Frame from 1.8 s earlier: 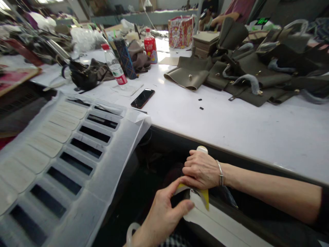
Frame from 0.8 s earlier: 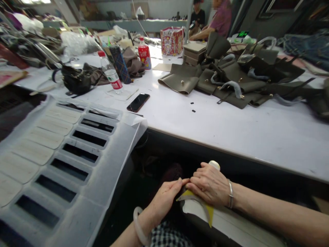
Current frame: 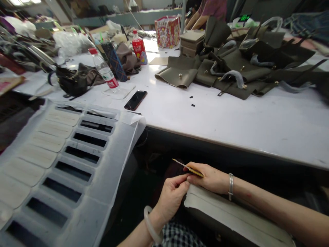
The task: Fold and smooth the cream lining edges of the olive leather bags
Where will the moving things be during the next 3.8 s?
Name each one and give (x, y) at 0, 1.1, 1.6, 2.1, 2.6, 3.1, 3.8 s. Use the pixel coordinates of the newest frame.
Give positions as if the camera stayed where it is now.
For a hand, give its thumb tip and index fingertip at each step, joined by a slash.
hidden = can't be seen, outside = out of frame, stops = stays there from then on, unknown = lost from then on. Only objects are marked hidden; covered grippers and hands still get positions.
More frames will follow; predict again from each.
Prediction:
yellow scraper with white handle: (192, 170) (188, 229) (189, 228) (195, 230) (198, 225) (204, 231) (265, 132)
olive leather bag with cream lining: (234, 220) hidden hidden (243, 222) (248, 222) (252, 227) (243, 225)
right hand: (187, 181)/(185, 176) (182, 215)/(169, 214) (184, 212)/(169, 218) (188, 212)/(173, 221) (190, 211)/(176, 228) (198, 221)/(185, 241) (254, 132)/(263, 127)

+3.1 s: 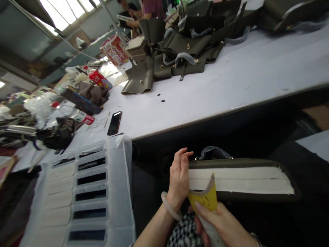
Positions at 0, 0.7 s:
yellow scraper with white handle: (206, 206) (229, 90)
left hand: (183, 156)/(188, 152) (185, 191)/(180, 169)
right hand: (194, 199)/(196, 223) (220, 95)/(226, 86)

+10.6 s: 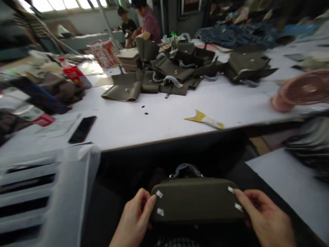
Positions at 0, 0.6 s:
left hand: (158, 196)/(151, 209) (155, 197)/(156, 184)
right hand: (237, 190)/(242, 199) (238, 191)/(241, 189)

